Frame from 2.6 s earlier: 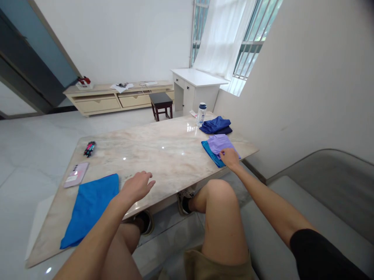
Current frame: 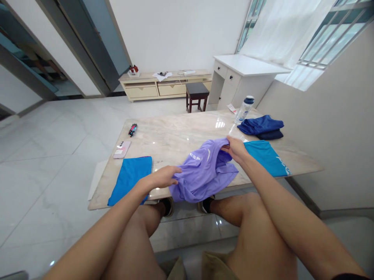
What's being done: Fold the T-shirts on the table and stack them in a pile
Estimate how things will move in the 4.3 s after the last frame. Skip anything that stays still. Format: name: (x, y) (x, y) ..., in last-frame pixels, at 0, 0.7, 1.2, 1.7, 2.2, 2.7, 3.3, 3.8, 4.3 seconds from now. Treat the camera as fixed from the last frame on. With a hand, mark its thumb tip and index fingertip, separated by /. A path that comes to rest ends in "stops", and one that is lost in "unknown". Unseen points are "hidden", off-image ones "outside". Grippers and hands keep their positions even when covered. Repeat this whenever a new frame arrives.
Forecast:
purple T-shirt: (203, 173) (196, 160) (191, 176) (185, 178) (177, 172) (182, 182) (185, 188) (184, 168) (184, 166)
left hand: (178, 180)/(184, 173) (168, 140)/(165, 143) (175, 168)/(171, 163) (168, 153)/(169, 157) (152, 150)/(150, 155) (136, 161)/(138, 162) (136, 158)/(136, 162) (146, 146)/(145, 150) (149, 134)/(148, 133)
right hand: (224, 135)/(225, 138) (212, 133)/(221, 119) (202, 155)/(198, 152) (191, 163)/(181, 155) (206, 134)/(205, 137) (239, 130)/(230, 128) (233, 129)/(234, 128) (210, 127)/(214, 129) (203, 124)/(204, 121)

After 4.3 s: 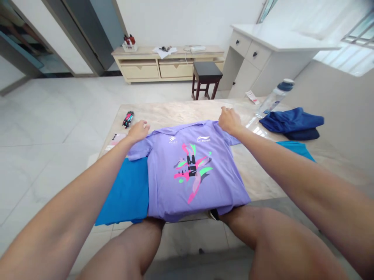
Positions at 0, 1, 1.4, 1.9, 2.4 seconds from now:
purple T-shirt: (193, 169) (192, 169) (194, 169) (197, 171) (202, 179)
left hand: (149, 126)/(147, 124) (154, 172)/(150, 165) (157, 171)/(152, 173) (158, 177)/(156, 176) (167, 186)/(161, 188)
right hand: (219, 116)/(220, 112) (230, 159)/(231, 161) (234, 161)/(234, 162) (237, 169)/(239, 171) unknown

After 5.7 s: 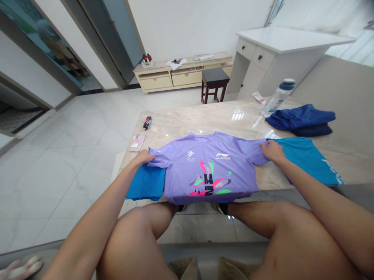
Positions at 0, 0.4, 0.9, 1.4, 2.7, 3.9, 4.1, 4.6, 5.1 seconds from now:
left hand: (158, 158)/(153, 157) (161, 148)/(159, 144) (180, 148)/(177, 146) (186, 147)/(182, 147) (165, 180)/(171, 182) (177, 147)/(175, 147) (177, 148)/(177, 144) (178, 164)/(171, 166) (174, 161)/(170, 164)

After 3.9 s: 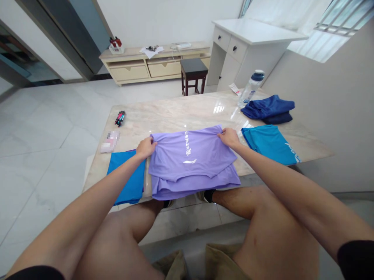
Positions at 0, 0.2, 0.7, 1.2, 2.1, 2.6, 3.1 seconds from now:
left hand: (156, 144)/(154, 144) (157, 145)/(156, 140) (159, 162)/(152, 164) (154, 159)/(150, 162) (165, 158)/(161, 155) (161, 170)/(159, 165) (159, 178)/(149, 179)
right hand: (218, 136)/(221, 135) (220, 138)/(220, 134) (227, 153)/(234, 157) (221, 154)/(224, 156) (219, 151)/(219, 152) (229, 162)/(231, 164) (232, 163)/(241, 168)

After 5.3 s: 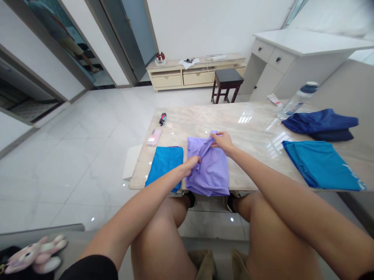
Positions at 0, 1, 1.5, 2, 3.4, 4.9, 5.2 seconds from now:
purple T-shirt: (208, 166) (204, 166) (204, 168) (205, 169) (179, 172) (165, 168) (165, 168)
left hand: (204, 159)/(203, 162) (164, 159)/(166, 154) (189, 164)/(189, 162) (200, 165)/(193, 163) (169, 181)/(160, 180) (160, 185)/(163, 184) (160, 181)/(156, 177)
right hand: (212, 135)/(215, 134) (210, 191)/(211, 188) (221, 165)/(221, 162) (215, 167)/(219, 169) (167, 149)/(169, 149) (166, 169)/(169, 171) (162, 179)/(166, 179)

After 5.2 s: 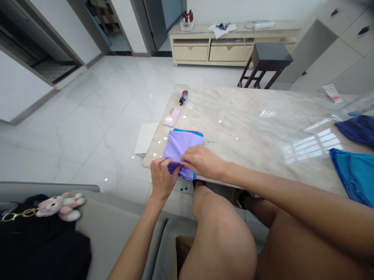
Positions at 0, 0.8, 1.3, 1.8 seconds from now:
left hand: (175, 166)/(172, 161) (177, 172)/(184, 164) (195, 154)/(192, 141) (186, 187)/(189, 171)
right hand: (181, 165)/(183, 166) (196, 134)/(197, 134) (204, 131)/(203, 125) (196, 146)/(193, 135)

